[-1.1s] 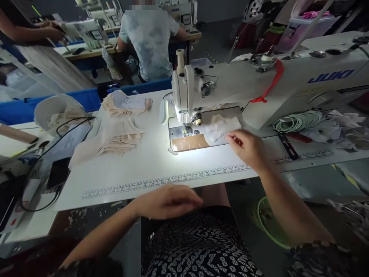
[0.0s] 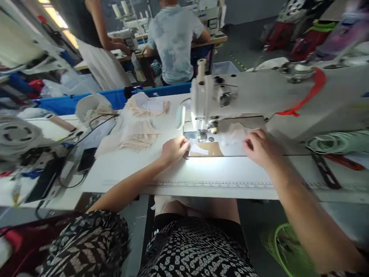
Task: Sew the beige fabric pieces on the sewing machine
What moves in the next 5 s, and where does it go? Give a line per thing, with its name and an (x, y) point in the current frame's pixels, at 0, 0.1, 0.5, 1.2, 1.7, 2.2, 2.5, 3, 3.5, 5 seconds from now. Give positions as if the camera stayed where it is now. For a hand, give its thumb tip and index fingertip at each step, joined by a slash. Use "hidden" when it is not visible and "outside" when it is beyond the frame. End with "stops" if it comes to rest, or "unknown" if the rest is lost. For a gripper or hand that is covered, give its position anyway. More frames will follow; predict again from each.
sheer beige fabric piece: hidden hidden (130, 137) (147, 150) (163, 155) (165, 155) (166, 156) (166, 155) (166, 155) (171, 157)
left hand: (188, 143)/(186, 148) (179, 144)/(178, 147) (156, 133)/(156, 132) (172, 139)/(170, 139) (187, 143)/(188, 144) (194, 144)/(190, 145) (194, 146)/(191, 146) (194, 147)/(190, 147) (195, 147)/(190, 146) (197, 149)/(199, 148)

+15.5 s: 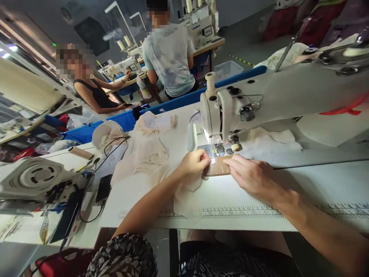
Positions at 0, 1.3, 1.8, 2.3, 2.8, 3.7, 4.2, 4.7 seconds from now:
sheer beige fabric piece: (188, 192) (183, 183) (184, 187) (177, 181) (178, 178) (178, 176) (175, 177) (190, 183)
left hand: (210, 162)/(208, 163) (208, 160)/(208, 160) (212, 172)/(216, 164) (211, 166)/(213, 158) (214, 164)/(215, 161) (214, 162)/(215, 160) (212, 157)/(212, 155) (192, 158)/(189, 161)
right hand: (235, 169)/(226, 168) (227, 166)/(217, 165) (228, 165)/(214, 164) (235, 155)/(226, 154) (236, 156)/(226, 155) (230, 145)/(231, 150) (228, 144)/(228, 151) (209, 182)/(198, 172)

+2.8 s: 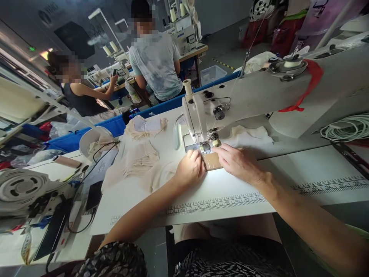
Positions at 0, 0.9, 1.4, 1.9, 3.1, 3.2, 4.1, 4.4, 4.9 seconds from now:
sheer beige fabric piece: (170, 178) (170, 177) (168, 178) (182, 182) (197, 221) (196, 221) (188, 225) stops
left hand: (203, 162)/(204, 160) (203, 161)/(204, 159) (201, 156)/(201, 154) (183, 159)/(181, 161) (181, 220)/(177, 225) unknown
right hand: (222, 154)/(214, 153) (216, 144)/(218, 148) (214, 142)/(215, 150) (200, 179)/(189, 171) (218, 206)/(220, 219) unknown

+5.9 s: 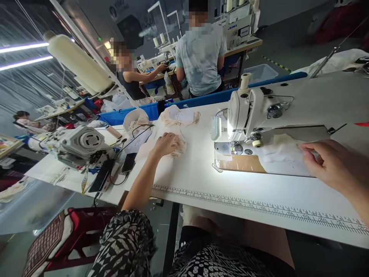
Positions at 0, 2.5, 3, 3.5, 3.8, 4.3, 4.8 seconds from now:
sheer beige fabric piece: (164, 146) (162, 157) (163, 147) (171, 156) (194, 168) stops
left hand: (172, 144)/(177, 139) (181, 146)/(183, 148) (180, 147)/(182, 147) (194, 149)/(193, 150) (225, 157)/(219, 158) stops

